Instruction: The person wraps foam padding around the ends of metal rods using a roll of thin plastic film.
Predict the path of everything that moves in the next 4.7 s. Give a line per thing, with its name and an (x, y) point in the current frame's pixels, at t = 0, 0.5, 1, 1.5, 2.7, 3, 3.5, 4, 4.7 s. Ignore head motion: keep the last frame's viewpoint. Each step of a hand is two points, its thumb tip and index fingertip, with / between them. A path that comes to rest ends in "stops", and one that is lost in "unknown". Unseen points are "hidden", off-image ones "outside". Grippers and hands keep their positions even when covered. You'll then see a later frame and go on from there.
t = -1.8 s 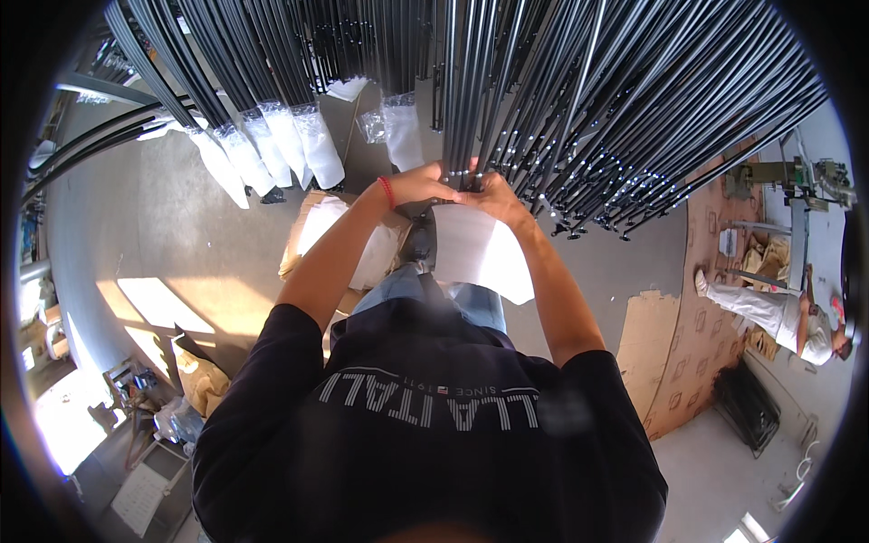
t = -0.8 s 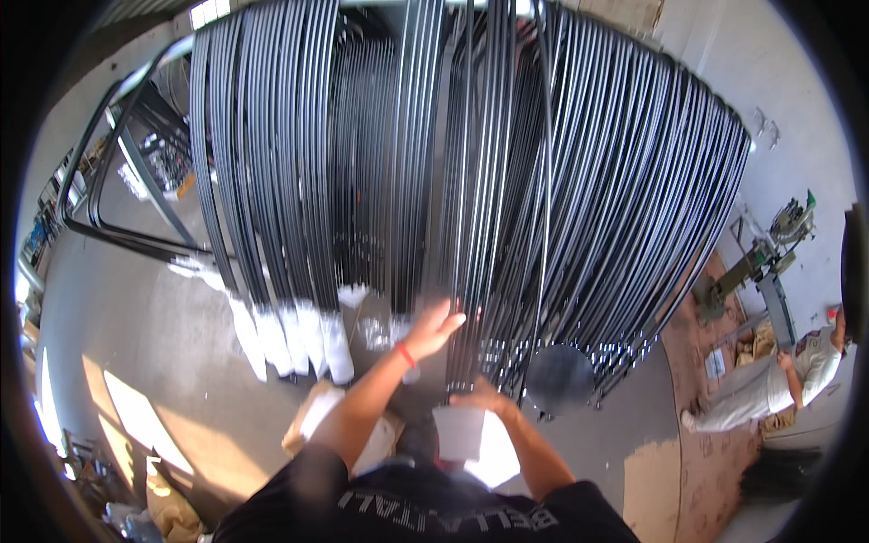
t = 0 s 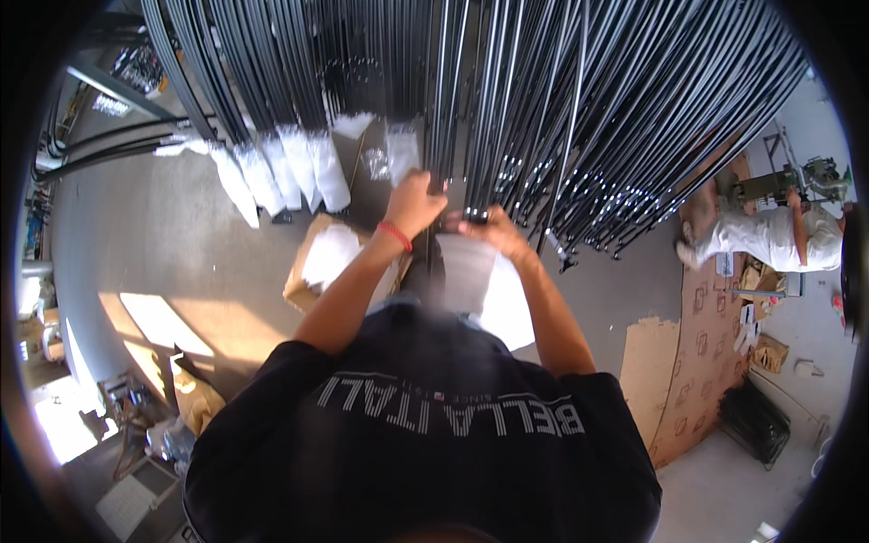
bundle of black metal rods: (478, 102) (474, 46) (479, 103) (459, 134) (447, 174) (449, 178) (455, 177) (451, 171) (450, 158)
white foam sheet: (482, 285) (465, 289) (461, 290) (461, 309) (448, 276) (450, 279) (448, 275) (445, 271) (446, 261)
left hand: (435, 193)/(436, 183) (435, 211)/(433, 189) (464, 188)/(485, 191) (465, 189)/(482, 195) (436, 257)/(461, 216) (420, 265)/(455, 220) (427, 264)/(461, 217) (435, 245)/(463, 211) (416, 225)/(438, 217)
right hand: (459, 226)/(454, 219) (444, 229)/(442, 221) (455, 225)/(458, 210) (472, 292)/(471, 287) (459, 243)/(462, 243) (464, 245)/(464, 246) (465, 249)/(472, 238) (468, 250)/(467, 248) (463, 235)/(461, 235)

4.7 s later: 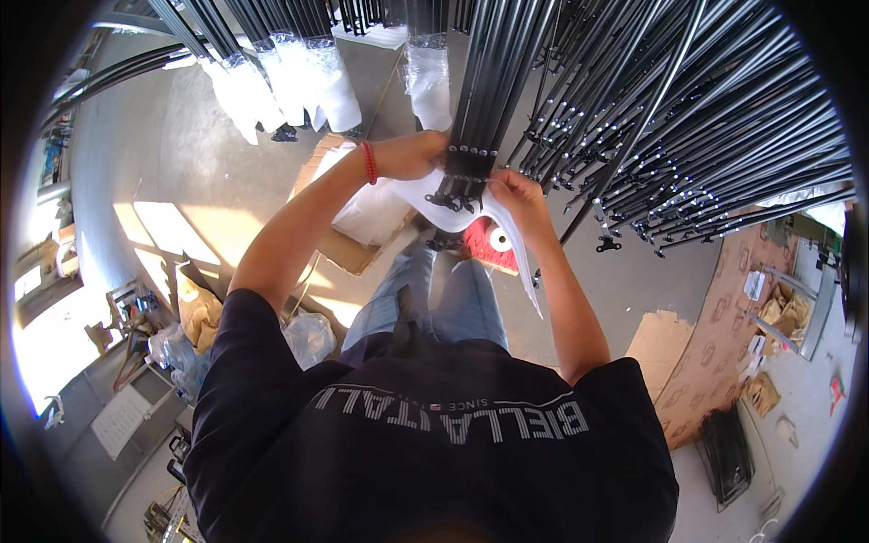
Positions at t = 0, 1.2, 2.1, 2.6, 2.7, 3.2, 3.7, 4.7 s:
bundle of black metal rods: (492, 88) (491, 89) (499, 85) (508, 78) (507, 77) (511, 66) (514, 56) (529, 35)
white foam sheet: (462, 217) (444, 206) (476, 215) (474, 209) (471, 205) (476, 209) (479, 213) (469, 217)
left hand: (431, 166)/(462, 160) (446, 174)/(478, 158) (446, 160)/(455, 148) (448, 157)/(456, 148) (450, 158)/(455, 150) (448, 160)/(444, 159) (450, 155)/(444, 158) (440, 157)/(436, 158)
right hand: (490, 188)/(488, 188) (498, 172)/(499, 175) (503, 165)/(505, 172) (505, 156)/(509, 164) (503, 158)/(505, 164) (507, 157)/(508, 162) (503, 163)/(505, 168) (506, 153)/(504, 159)

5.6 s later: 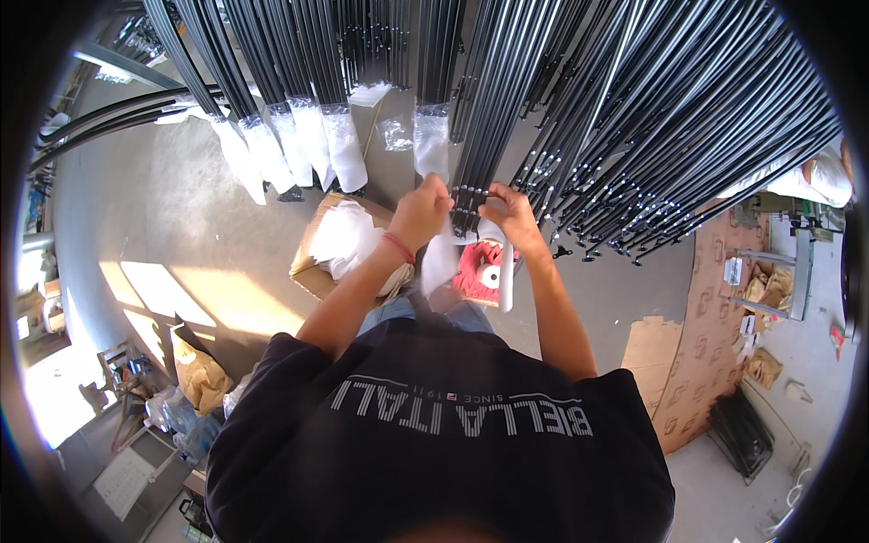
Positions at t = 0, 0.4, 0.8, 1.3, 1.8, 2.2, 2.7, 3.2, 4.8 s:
bundle of black metal rods: (497, 102) (496, 105) (496, 103) (487, 99) (485, 98) (479, 98) (475, 93) (483, 97) (491, 104)
white foam sheet: (455, 255) (475, 241) (474, 246) (496, 250) (489, 238) (485, 238) (487, 235) (499, 242) (488, 247)
left hand: (443, 198)/(439, 191) (466, 215)/(452, 189) (481, 207)/(485, 191) (474, 208)/(478, 194) (471, 205)/(474, 194) (468, 204)/(470, 191) (463, 203)/(465, 190) (472, 202)/(474, 191) (481, 221)/(472, 201)
right hand: (482, 210)/(480, 190) (482, 205)/(481, 195) (497, 203)/(500, 181) (491, 217)/(501, 217) (491, 212)/(501, 208) (495, 222)/(505, 205) (489, 223)/(489, 215) (456, 231)/(482, 204) (487, 231)/(471, 221)

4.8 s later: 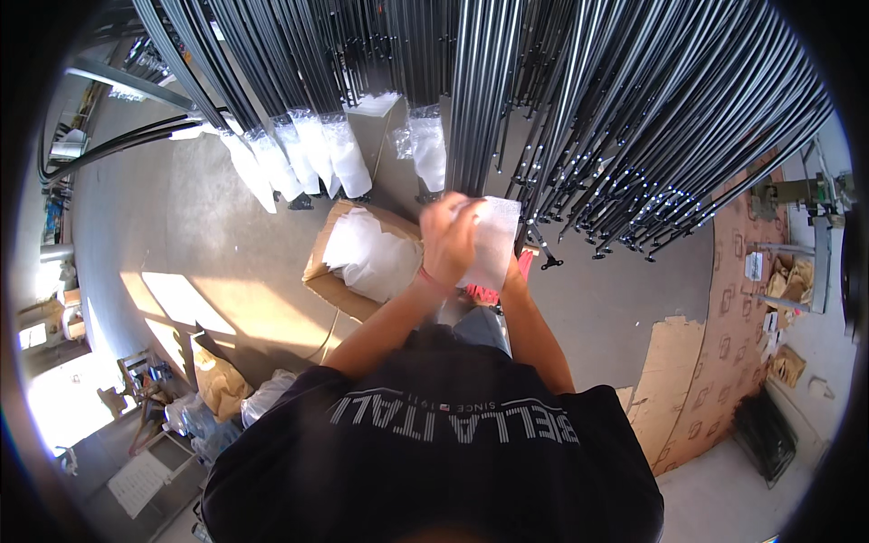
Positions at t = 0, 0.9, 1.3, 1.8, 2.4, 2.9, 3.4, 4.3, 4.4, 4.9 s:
bundle of black metal rods: (479, 102) (487, 97) (484, 93) (487, 90) (495, 97) (490, 107) (485, 143) (426, 154) (406, 145) (464, 113)
white foam sheet: (486, 244) (481, 237) (470, 238) (464, 245) (469, 250) (470, 249) (477, 246) (430, 233) (423, 234) (461, 229)
roll of plastic film: hidden hidden hidden hidden hidden hidden hidden (505, 277) (506, 279) (553, 296)
left hand: (474, 217)/(465, 198) (474, 210)/(477, 200) (457, 211)/(467, 200) (453, 221)/(458, 193) (460, 219)/(461, 213) (457, 214)/(457, 203) (468, 207)/(462, 214) (417, 195)/(422, 180) (407, 194)/(402, 180) (455, 191)/(453, 189)
right hand: (487, 229)/(471, 220) (515, 191)/(509, 196) (469, 196)/(462, 188) (460, 203)/(439, 195) (481, 219)/(479, 210) (476, 211)/(477, 209) (486, 204)/(483, 194) (497, 275)/(523, 277) (500, 278)/(525, 276) (591, 304)/(576, 234)

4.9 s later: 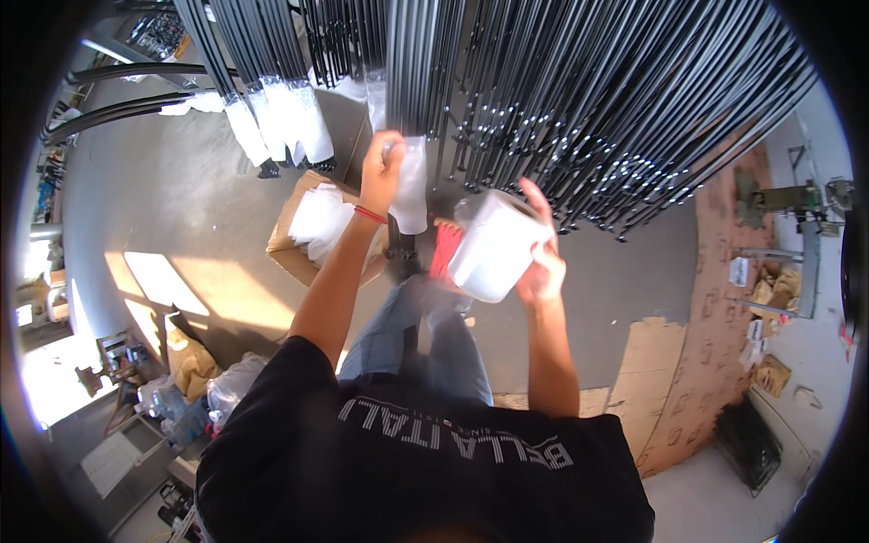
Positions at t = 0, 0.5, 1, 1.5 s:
bundle of black metal rods: (414, 71) (432, 22) stops
white foam sheet: (407, 183) (404, 205) (390, 199) (390, 213)
roll of plastic film: (497, 247) (453, 179) (452, 191) (452, 196)
left hand: (402, 145)/(402, 144) (406, 166)/(426, 148) (396, 156)/(398, 159) (395, 201)/(411, 148)
right hand: (535, 248)/(523, 184) (486, 161)/(466, 132) (487, 168)/(467, 154) (466, 186)/(438, 172)

